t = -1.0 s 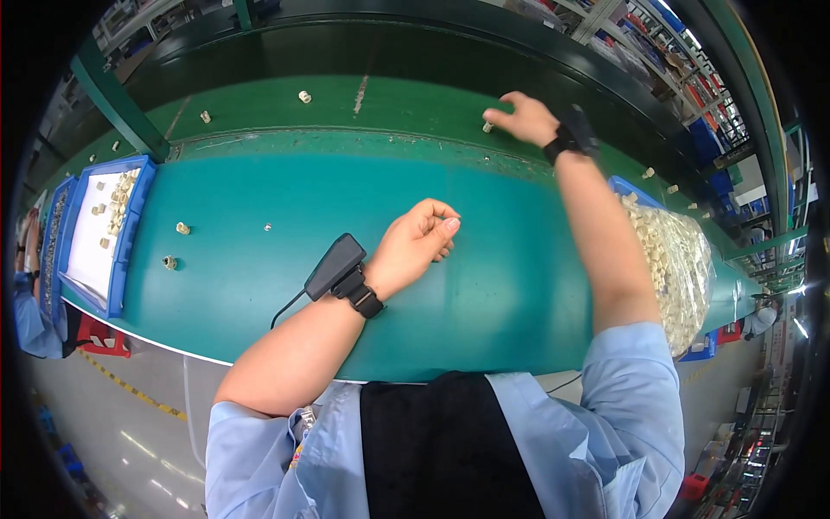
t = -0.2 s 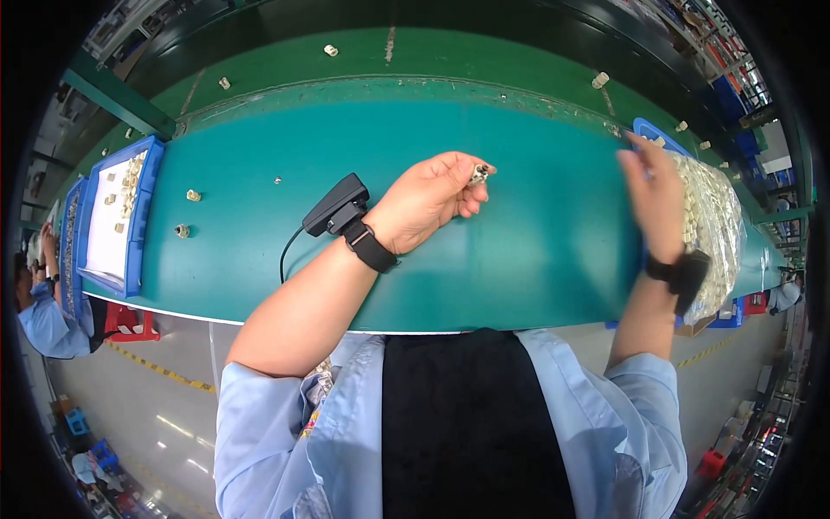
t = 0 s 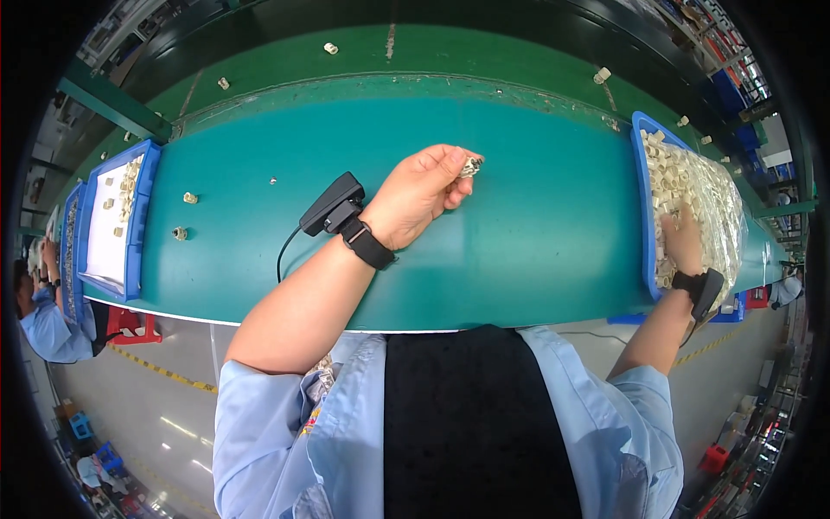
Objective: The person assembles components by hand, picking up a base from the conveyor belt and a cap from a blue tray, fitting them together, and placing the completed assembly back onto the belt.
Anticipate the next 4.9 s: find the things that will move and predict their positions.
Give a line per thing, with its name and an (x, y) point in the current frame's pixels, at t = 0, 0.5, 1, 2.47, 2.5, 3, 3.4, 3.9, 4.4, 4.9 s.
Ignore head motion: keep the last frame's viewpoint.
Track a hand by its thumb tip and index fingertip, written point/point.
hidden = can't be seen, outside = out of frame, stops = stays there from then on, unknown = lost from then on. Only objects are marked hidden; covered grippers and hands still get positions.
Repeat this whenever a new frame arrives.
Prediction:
small base with metal contacts: (471, 166) (466, 160) (459, 158) (463, 175) (463, 175) (464, 176) (465, 173) (522, 123) (594, 65) (594, 65)
cream plastic cap: hidden hidden (598, 163) (478, 173) (477, 173) (476, 173) (480, 172) (558, 55) (599, 60) (599, 60)
small base with metal contacts: (331, 48) (331, 48) (331, 48) (331, 48) (331, 48) (331, 48) (331, 48) (331, 48) (458, 20) (447, 155)
left hand: (463, 155)/(476, 166) (456, 150)/(471, 157) (454, 149)/(466, 155) (460, 158)/(456, 170) (459, 158)/(455, 170) (460, 156)/(458, 169) (456, 148)/(469, 147) (460, 144)/(472, 144) (464, 147)/(475, 147) (449, 135)/(464, 135)
right hand: (672, 207)/(679, 199) (672, 222)/(675, 217) (615, 161)/(595, 147) (482, 187)/(480, 167) (481, 186)/(479, 166) (482, 184)/(477, 163) (474, 177)/(471, 161) (565, 59)/(580, 61) (470, 44)/(484, 35) (482, 160)/(472, 133)

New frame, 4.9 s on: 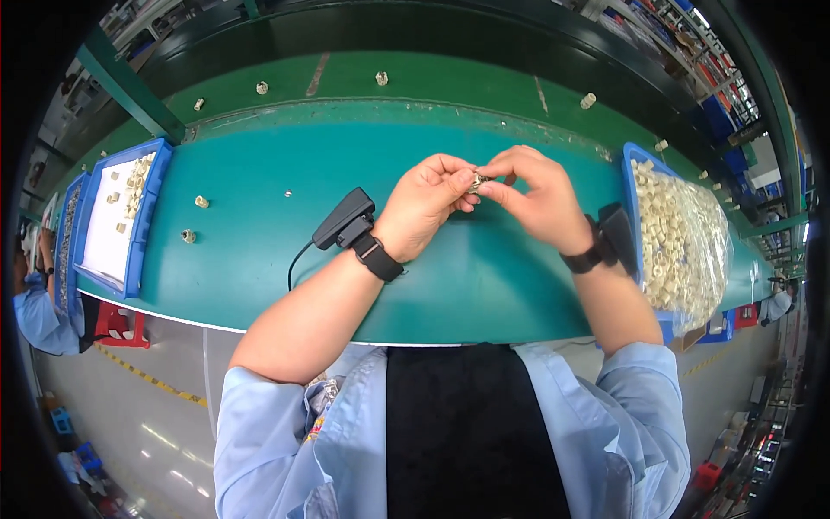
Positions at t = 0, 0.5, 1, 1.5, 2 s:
small base with metal contacts: (476, 183) (497, 200) (495, 193) stops
left hand: (460, 165)/(472, 166) (470, 177)/(484, 178) (464, 180)/(477, 185) stops
right hand: (489, 189)/(481, 164) (660, 226)/(669, 217) (650, 242)/(651, 242) (652, 246)/(654, 253) (650, 251)/(653, 248)

